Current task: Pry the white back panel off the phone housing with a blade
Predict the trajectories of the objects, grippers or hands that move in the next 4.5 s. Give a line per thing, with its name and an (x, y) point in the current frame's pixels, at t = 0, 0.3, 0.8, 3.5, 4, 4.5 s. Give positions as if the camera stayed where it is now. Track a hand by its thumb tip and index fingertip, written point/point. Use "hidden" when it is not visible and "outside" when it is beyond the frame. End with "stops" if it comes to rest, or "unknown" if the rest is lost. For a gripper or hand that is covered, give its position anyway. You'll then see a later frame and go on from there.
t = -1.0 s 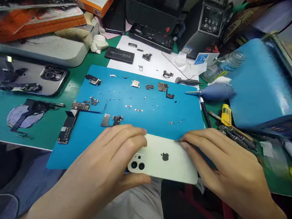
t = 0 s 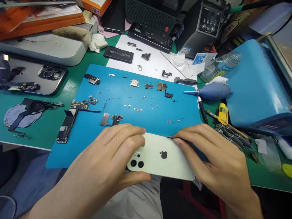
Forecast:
white iPhone housing: (161, 156) (162, 157) (176, 160) (172, 148) stops
small metal prying blade: (171, 138) (208, 133) (238, 157) (238, 167) stops
left hand: (151, 168)/(144, 145) (152, 174)/(150, 140) (157, 161)/(154, 154) (145, 155)/(168, 129) (146, 154)/(167, 130) (149, 158)/(169, 129)
right hand: (181, 137)/(177, 140) (207, 136)/(207, 137) (236, 158)/(249, 163) unknown

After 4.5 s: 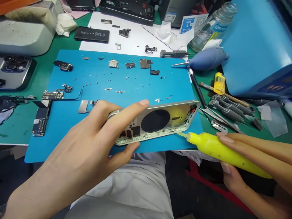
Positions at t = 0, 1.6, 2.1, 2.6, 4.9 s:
white iPhone housing: (154, 123) hidden hidden hidden (166, 122)
metal tweezers: (221, 119) (221, 119) (221, 119) (221, 119) outside

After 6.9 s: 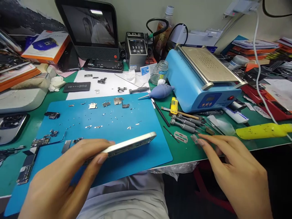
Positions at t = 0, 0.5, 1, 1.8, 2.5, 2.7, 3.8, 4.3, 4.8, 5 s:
white iPhone housing: hidden (125, 169) (128, 169) (126, 166) (124, 166) (123, 166) (113, 164) (114, 163) (115, 163) (117, 164)
small metal prying blade: (195, 139) (192, 138) (172, 140) (136, 142) (137, 142) (138, 143) (132, 143) (137, 143) stops

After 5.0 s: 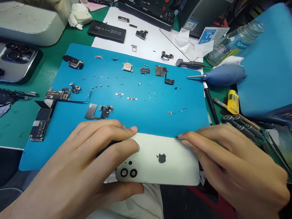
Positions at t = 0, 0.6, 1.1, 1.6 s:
left hand: (138, 167)/(137, 149) (141, 172)/(136, 147) (141, 174)/(135, 148) (139, 175)/(135, 149)
right hand: (194, 138)/(182, 136) (189, 134)/(180, 135) (191, 135)/(181, 133) (188, 135)/(180, 135)

